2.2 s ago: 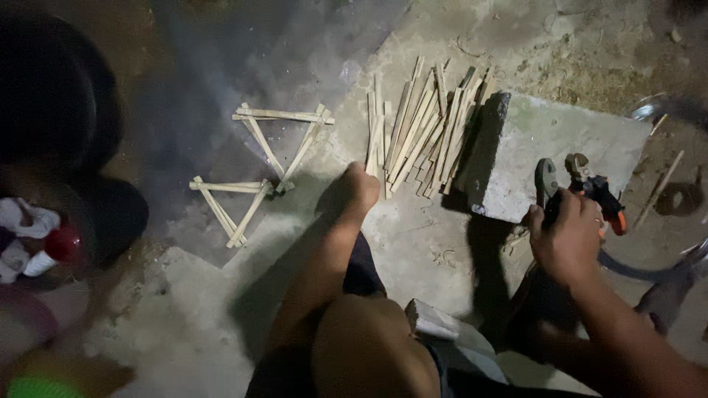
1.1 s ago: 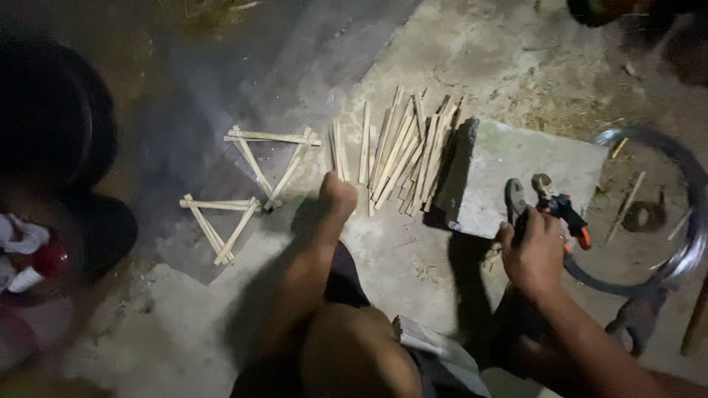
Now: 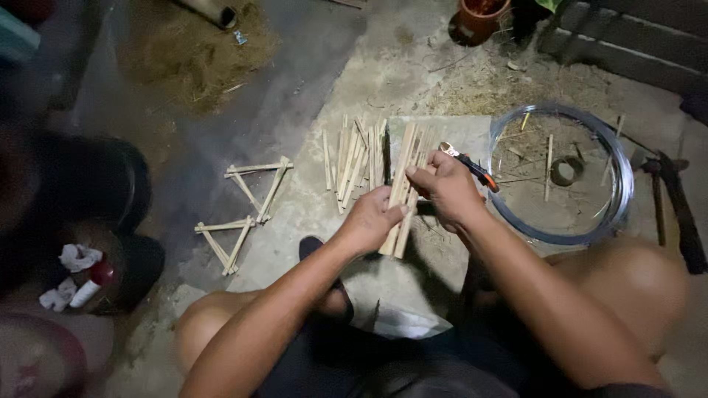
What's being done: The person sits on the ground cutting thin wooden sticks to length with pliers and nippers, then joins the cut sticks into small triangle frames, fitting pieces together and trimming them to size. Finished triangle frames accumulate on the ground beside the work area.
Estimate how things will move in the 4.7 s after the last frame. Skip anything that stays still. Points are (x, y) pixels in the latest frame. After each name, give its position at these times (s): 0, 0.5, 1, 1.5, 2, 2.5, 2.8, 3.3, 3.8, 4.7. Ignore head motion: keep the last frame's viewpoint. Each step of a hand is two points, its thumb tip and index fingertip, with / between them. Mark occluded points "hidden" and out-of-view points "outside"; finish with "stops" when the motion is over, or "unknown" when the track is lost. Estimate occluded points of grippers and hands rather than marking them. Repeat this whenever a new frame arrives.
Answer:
bunch of thin wooden sticks: (405, 190) (431, 211) (432, 207) (416, 201) (371, 170) (369, 173) (378, 175) (407, 207) (400, 179) (402, 205)
single thin wooden stick: hidden hidden hidden hidden (385, 164) (405, 152) (398, 126) stops
left hand: (407, 209)/(409, 201) (435, 234)/(438, 228) (437, 225)/(437, 220) (424, 221)/(428, 213) (384, 185)/(385, 178) (383, 191)/(387, 183) (387, 197)/(394, 186) (392, 186)/(401, 185) (375, 169)/(383, 163) (387, 172)/(383, 169)
right hand: (409, 168)/(406, 162) (434, 187)/(424, 178) (432, 189)/(426, 186) (421, 183)/(415, 175) (399, 203)/(399, 211) (415, 187)/(427, 186) (409, 154)/(398, 150) (408, 179)/(406, 180) (423, 169)/(415, 177) (400, 185)/(391, 193)

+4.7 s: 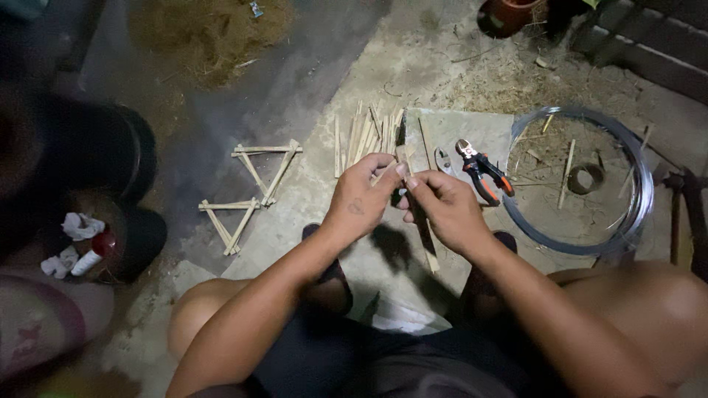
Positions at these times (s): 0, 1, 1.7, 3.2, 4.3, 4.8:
bunch of thin wooden sticks: (412, 201) (411, 203) (411, 204) (356, 186) (378, 194) (379, 218)
length of thin wire: hidden hidden hidden (523, 259) hidden (542, 190)
left hand: (400, 167)/(395, 163) (404, 171)/(399, 169) (402, 172)/(400, 173) (354, 172)/(345, 177) (382, 183)/(370, 174) (377, 182)/(376, 182)
right hand: (412, 181)/(401, 188) (411, 181)/(399, 186) (409, 184)/(397, 186) (543, 266)/(539, 266) outside (555, 104)/(556, 111)

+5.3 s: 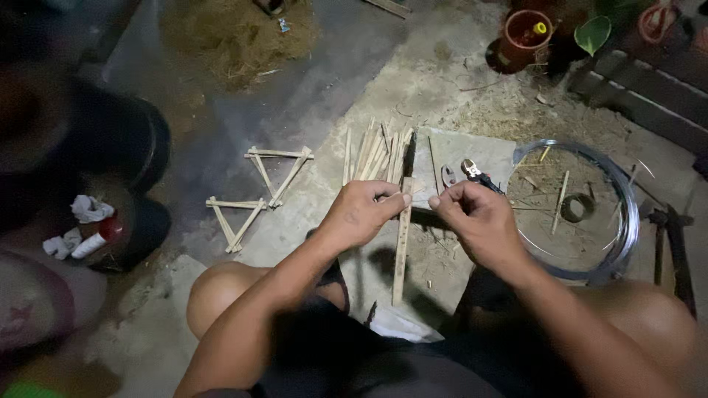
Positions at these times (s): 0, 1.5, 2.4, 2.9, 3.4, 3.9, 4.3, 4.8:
bunch of thin wooden sticks: (404, 227) (404, 236) (402, 242) (390, 251) (389, 237) (401, 247) (408, 257) (400, 289)
length of thin wire: (520, 234) (518, 205) (606, 141) (612, 135) (538, 127) (543, 128) (569, 199) (556, 275)
left hand: (408, 199)/(403, 201) (407, 208)/(402, 214) (407, 217)/(407, 215) (417, 244)/(415, 232) (416, 221)/(414, 216) (421, 224)/(418, 221) (422, 228)/(407, 242) (414, 268)/(408, 277)
right hand: (437, 202)/(441, 208) (418, 211)/(424, 222) (426, 226)/(424, 229) (421, 219)/(423, 212) (433, 226)/(427, 219) (448, 237)/(442, 233) (447, 246)/(441, 245) (423, 246)/(416, 248)

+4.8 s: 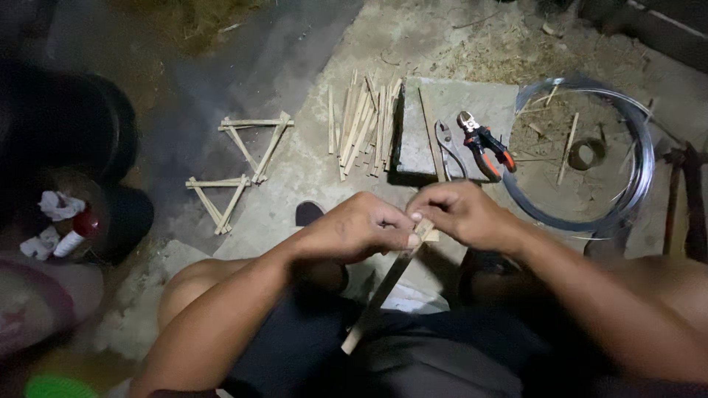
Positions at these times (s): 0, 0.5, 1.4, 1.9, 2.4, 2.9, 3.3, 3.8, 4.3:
bunch of thin wooden sticks: (396, 263) (391, 231) (401, 217) (401, 211) (392, 209) (391, 202) (393, 180) (395, 182) (380, 174)
length of thin wire: (564, 234) (504, 211) (411, 176) hidden hidden hidden hidden (407, 140) hidden
left hand: (409, 241)/(404, 249) (404, 208)/(400, 206) (404, 186)/(404, 182) (396, 177)/(397, 163) (397, 177)/(399, 166) (402, 175)/(399, 163) (405, 160)/(404, 148) (399, 151)/(395, 137) (401, 153)/(395, 141)
right hand: (419, 213)/(412, 216) (414, 200)/(410, 192) (417, 199)/(413, 186) (399, 173)/(415, 176) (406, 166)/(420, 169) (418, 154)/(423, 160) (426, 140)/(421, 153) (420, 160)/(416, 138) (415, 145)/(422, 143)

